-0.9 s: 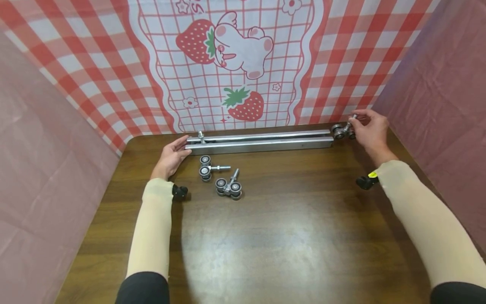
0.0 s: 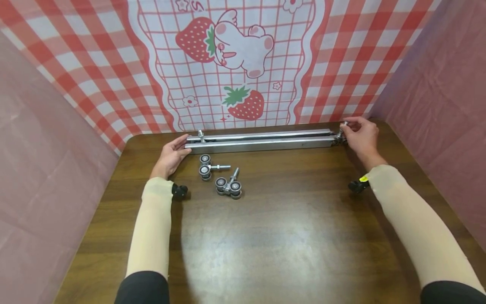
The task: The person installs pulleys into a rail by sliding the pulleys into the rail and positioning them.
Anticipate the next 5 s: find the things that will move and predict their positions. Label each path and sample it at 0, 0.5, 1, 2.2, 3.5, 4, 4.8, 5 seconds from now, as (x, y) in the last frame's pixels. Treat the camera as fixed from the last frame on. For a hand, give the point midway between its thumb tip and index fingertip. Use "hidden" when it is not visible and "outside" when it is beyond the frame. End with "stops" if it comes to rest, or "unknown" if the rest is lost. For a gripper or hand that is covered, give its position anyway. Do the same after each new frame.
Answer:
four-wheel metal pulley with bolt: (339, 137) (339, 137) (334, 136) (327, 134) (265, 136) (248, 136) (243, 137) (244, 136)
right hand: (346, 122) (346, 123) (340, 123) (334, 122) (270, 126) (252, 128) (246, 127) (246, 127)

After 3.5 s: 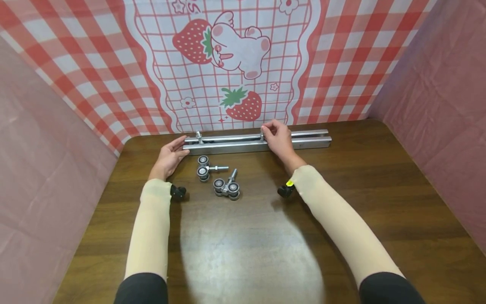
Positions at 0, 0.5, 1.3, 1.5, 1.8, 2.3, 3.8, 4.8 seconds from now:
four-wheel metal pulley with bolt: (263, 137) (246, 137) (241, 138) (241, 137) (241, 137) (241, 137) (235, 137) (236, 136)
right hand: (267, 127) (250, 128) (244, 128) (244, 128) (244, 127) (243, 127) (236, 127) (232, 163)

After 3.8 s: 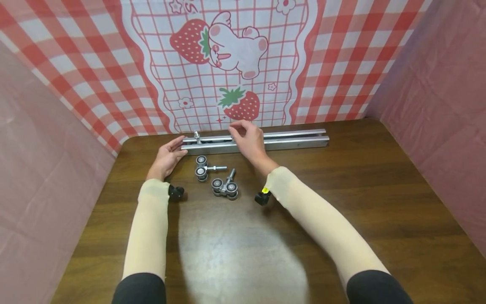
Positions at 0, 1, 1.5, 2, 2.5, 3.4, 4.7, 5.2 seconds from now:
right hand: (234, 127) (231, 163) (231, 176) (234, 180) (234, 180) (233, 181) (233, 178) (235, 177)

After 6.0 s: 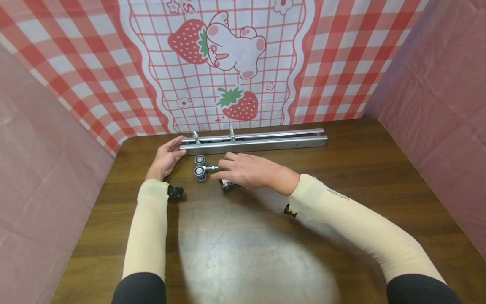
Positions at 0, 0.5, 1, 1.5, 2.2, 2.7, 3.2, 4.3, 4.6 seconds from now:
four-wheel metal pulley with bolt: (229, 182) (229, 181) (230, 179) (230, 179) (230, 179) (229, 179) (229, 179) (236, 176) (243, 174)
right hand: (226, 177) (230, 176) (227, 167) (229, 166) (230, 169) (231, 168) (231, 169) (240, 164) (248, 161)

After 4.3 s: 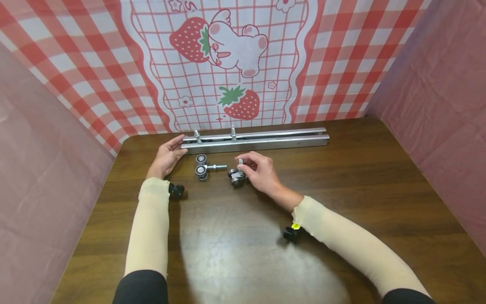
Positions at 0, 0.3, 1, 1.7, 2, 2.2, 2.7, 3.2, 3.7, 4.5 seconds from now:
four-wheel metal pulley with bolt: (238, 176) (245, 173) (259, 164) (279, 154) (287, 151) (293, 150) (310, 145) (322, 139) (329, 134) (338, 126)
right hand: (242, 163) (249, 161) (264, 150) (285, 141) (293, 137) (299, 136) (316, 129) (328, 125) (338, 118) (348, 110)

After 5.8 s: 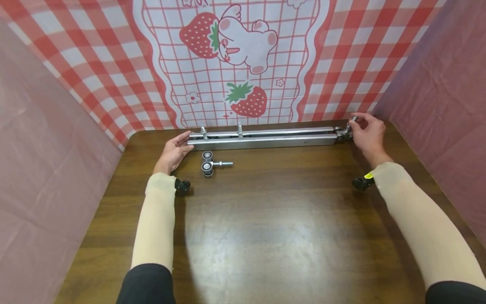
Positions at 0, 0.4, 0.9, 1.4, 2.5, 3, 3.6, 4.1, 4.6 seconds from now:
four-wheel metal pulley with bolt: (345, 133) (343, 134) (342, 133) (341, 134) (330, 131) (314, 130) (288, 132) (278, 132) (277, 132)
right hand: (354, 118) (351, 121) (350, 119) (348, 118) (335, 119) (319, 120) (293, 122) (283, 123) (282, 123)

